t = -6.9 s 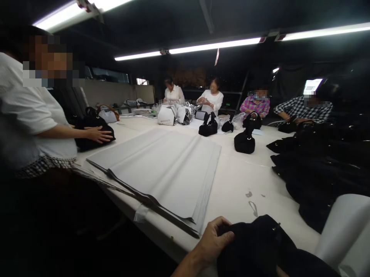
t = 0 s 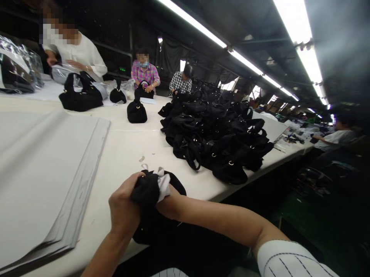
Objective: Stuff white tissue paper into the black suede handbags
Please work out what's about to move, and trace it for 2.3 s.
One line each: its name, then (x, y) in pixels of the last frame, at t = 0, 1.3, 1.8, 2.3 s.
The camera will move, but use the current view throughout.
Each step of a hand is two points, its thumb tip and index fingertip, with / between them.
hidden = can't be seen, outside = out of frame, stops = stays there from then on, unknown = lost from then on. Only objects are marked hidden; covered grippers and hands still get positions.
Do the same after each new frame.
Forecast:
black suede handbag: (157, 208) (149, 201) (149, 198) (150, 191)
left hand: (144, 185)/(147, 176) (130, 194)/(124, 179) (139, 197)/(135, 198) (136, 182)/(129, 179)

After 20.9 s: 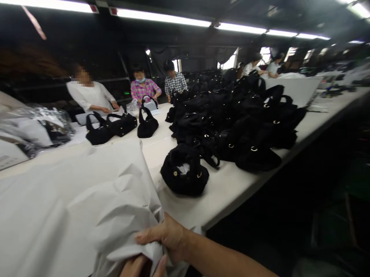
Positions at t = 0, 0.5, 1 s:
white tissue paper sheet: (119, 215) (125, 162) (236, 199)
right hand: (137, 243)/(132, 230) (163, 206)/(161, 188) (256, 205)/(251, 210)

